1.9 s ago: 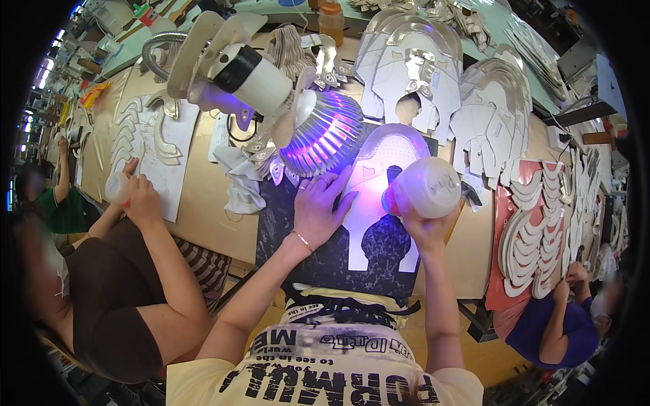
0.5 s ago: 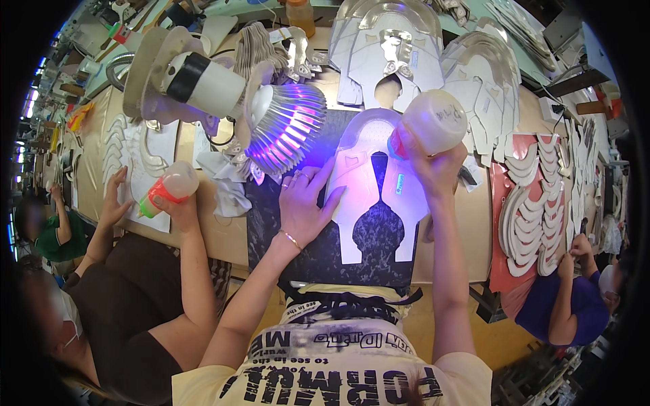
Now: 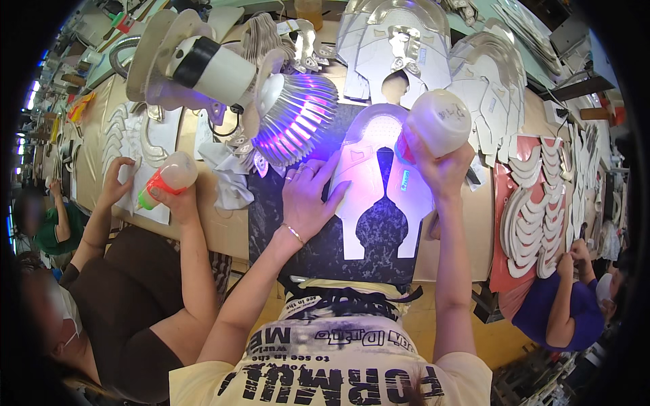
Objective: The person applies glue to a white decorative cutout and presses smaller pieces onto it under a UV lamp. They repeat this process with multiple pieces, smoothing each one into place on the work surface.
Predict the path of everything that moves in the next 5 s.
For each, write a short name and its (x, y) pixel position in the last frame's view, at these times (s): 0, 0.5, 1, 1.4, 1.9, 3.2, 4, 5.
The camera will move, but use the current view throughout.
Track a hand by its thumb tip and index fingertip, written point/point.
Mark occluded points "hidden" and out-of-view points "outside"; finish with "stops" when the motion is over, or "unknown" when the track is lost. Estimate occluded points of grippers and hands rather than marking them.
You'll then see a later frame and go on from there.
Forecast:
glue squeeze bottle with red label and teal cap: (434, 127) (432, 156) (432, 181) (442, 135) (433, 172) (424, 117) (495, 199) hidden
left hand: (346, 183)/(338, 152) (346, 184)/(338, 152) (346, 184)/(336, 151) (345, 184)/(337, 152) (346, 184)/(337, 152) (346, 185)/(337, 153) (333, 197)/(324, 174) (303, 162)/(296, 137)
right hand: (405, 135)/(421, 122) (409, 160)/(421, 148) (405, 188)/(423, 168) (416, 134)/(431, 126) (406, 174)/(423, 159) (395, 118)/(408, 112) (491, 185)/(516, 181) (452, 165)/(474, 139)

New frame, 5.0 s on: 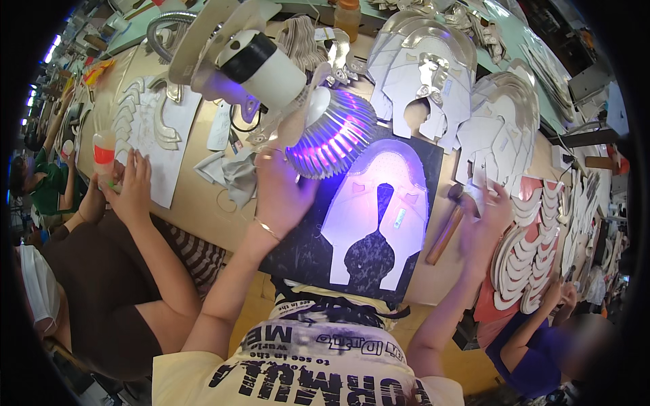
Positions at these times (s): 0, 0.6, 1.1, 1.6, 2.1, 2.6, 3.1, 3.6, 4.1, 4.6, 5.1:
glue squeeze bottle with red label and teal cap: hidden (493, 228) (493, 228) (497, 225) (453, 169) (488, 215) (494, 229) stops
small silver U-shaped eyelet trim: hidden hidden hidden hidden hidden hidden hidden (244, 187) (368, 268) (376, 213) (373, 213)
left hand: (317, 170)/(315, 145) (362, 197)/(361, 164) (362, 197)/(360, 164) (360, 198)/(356, 161) (351, 195)/(348, 167) (284, 128)/(277, 116) (262, 123)/(262, 120) (213, 194)/(200, 192) (358, 250)/(361, 242) (372, 198)/(369, 191) (368, 197)/(365, 191)
right hand: (457, 197)/(482, 175) (398, 215)/(407, 184) (391, 216)/(419, 172) (485, 218)/(520, 218) (412, 175)/(472, 161) (475, 213)/(502, 200) (427, 208)/(449, 187) (421, 218)/(432, 215) (384, 262)/(383, 250) (398, 206)/(398, 200) (397, 206)/(403, 197)

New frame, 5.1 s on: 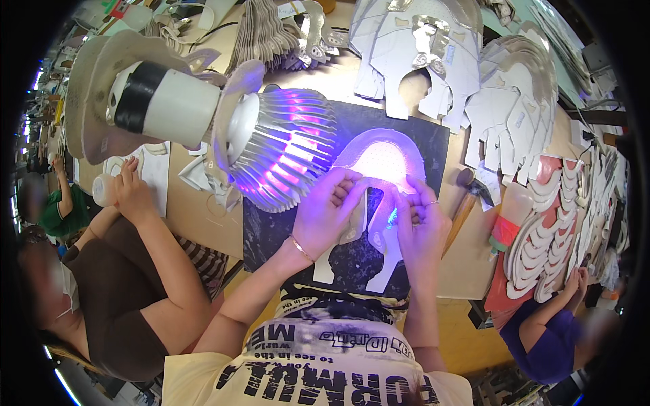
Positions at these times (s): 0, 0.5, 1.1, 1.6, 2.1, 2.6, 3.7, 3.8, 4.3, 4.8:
white U-shaped shoe upper cutout: (371, 206) (371, 206) (371, 206) (371, 206) (371, 206) (371, 206) (350, 204) stops
left hand: (364, 189)/(361, 182) (361, 204)/(362, 196) (365, 198)/(364, 190) (367, 187)/(363, 181) (368, 185)/(364, 180) (365, 178)/(359, 173) (349, 199)/(340, 180) (353, 206)/(345, 193) (361, 213)/(364, 203) (349, 216)/(352, 201)
right hand: (397, 196)/(405, 185) (385, 202)/(401, 182) (393, 191)/(397, 192) (390, 182)/(395, 185) (388, 180)/(394, 185) (388, 178)/(395, 175) (385, 229)/(389, 217) (374, 228)/(377, 217) (372, 231)/(381, 224) (371, 234)/(376, 218)

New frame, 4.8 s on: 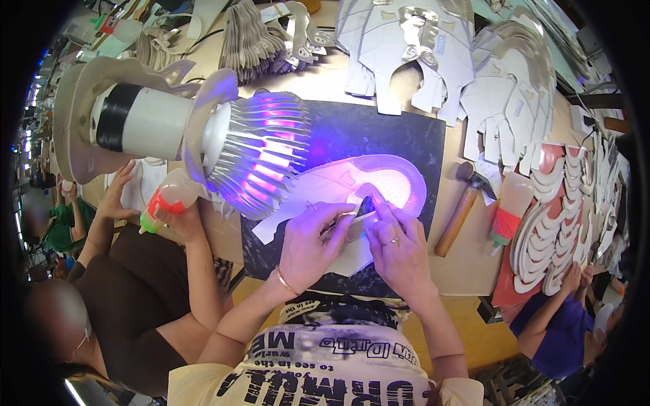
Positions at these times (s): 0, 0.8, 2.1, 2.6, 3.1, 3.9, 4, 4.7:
small silver U-shaped eyelet trim: (360, 206) (357, 205) (356, 212) (357, 213) (355, 217) (352, 219) (353, 219) (356, 213)
left hand: (347, 219)/(349, 204) (343, 221)/(344, 207) (343, 222)/(344, 207) (344, 245)/(340, 226) (340, 248)/(331, 222) (335, 249)/(327, 222) (334, 249)/(325, 221) (330, 243)/(322, 217)
right hand: (372, 235)/(375, 220) (365, 227)/(368, 195) (354, 230)/(361, 190) (357, 235)/(355, 198) (358, 238)/(360, 201) (341, 252)/(338, 215) (341, 252)/(339, 215) (333, 257)/(338, 217)

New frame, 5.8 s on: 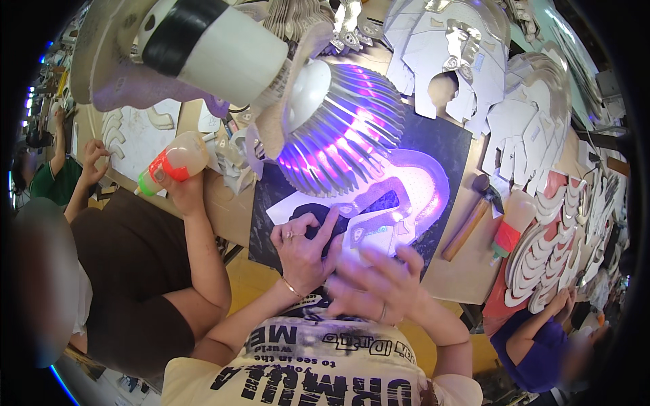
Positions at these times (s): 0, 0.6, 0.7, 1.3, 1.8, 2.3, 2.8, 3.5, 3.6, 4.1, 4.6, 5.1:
white U-shaped shoe upper cutout: (368, 206) (370, 205) (369, 208) (366, 204) (365, 204) (388, 202) (396, 204) (399, 202) (398, 202) (397, 197) stops
small silver U-shaped eyelet trim: (375, 206) (378, 207) (376, 208) (372, 206) (372, 208) (395, 195) (389, 200) (388, 210) (387, 210) (384, 203) stops
left hand: (336, 237)/(335, 210) (344, 241)/(348, 213) (345, 242)/(348, 213) (344, 235)/(342, 203) (339, 231)/(337, 202) (379, 155)/(378, 134) (347, 284)/(344, 278) (358, 176)/(357, 169) (357, 179)/(356, 172) (343, 199)/(352, 181) (358, 226)/(372, 196) (358, 224)/(370, 195)
right hand: (327, 298)/(329, 265) (347, 246)/(354, 215) (348, 243)/(356, 213) (350, 235)/(362, 204) (359, 226)/(371, 189) (422, 221)/(455, 197) (408, 152)/(411, 128) (398, 219)/(395, 207) (394, 228)/(389, 213) (382, 203)/(391, 195) (383, 196)/(392, 192) (382, 196)/(389, 195)

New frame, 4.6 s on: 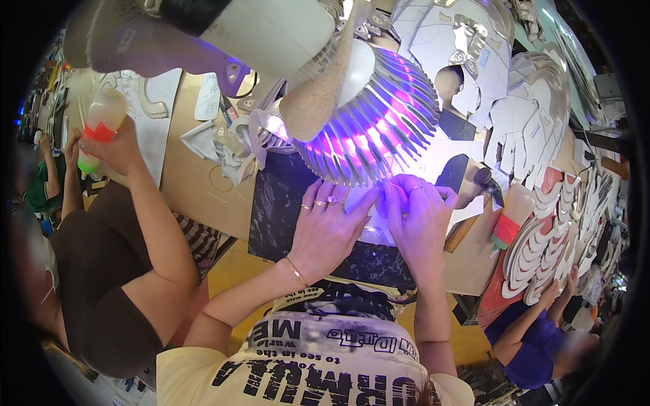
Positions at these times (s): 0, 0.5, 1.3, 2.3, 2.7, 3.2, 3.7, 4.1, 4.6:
left hand: (361, 217)/(377, 186) (362, 215)/(374, 185) (353, 215)/(374, 183) (351, 213)/(374, 183) (357, 214)/(378, 180) (356, 215)/(379, 180) (355, 218)/(381, 182) (357, 220)/(380, 188) (378, 216)/(385, 181)
right hand: (388, 187)/(396, 183) (387, 186)/(393, 186) (397, 188)/(405, 188) (398, 185)/(405, 182) (386, 208)/(392, 199) (398, 189)/(403, 187) (397, 187)/(404, 186) (396, 184)/(403, 184) (399, 192)/(409, 188)

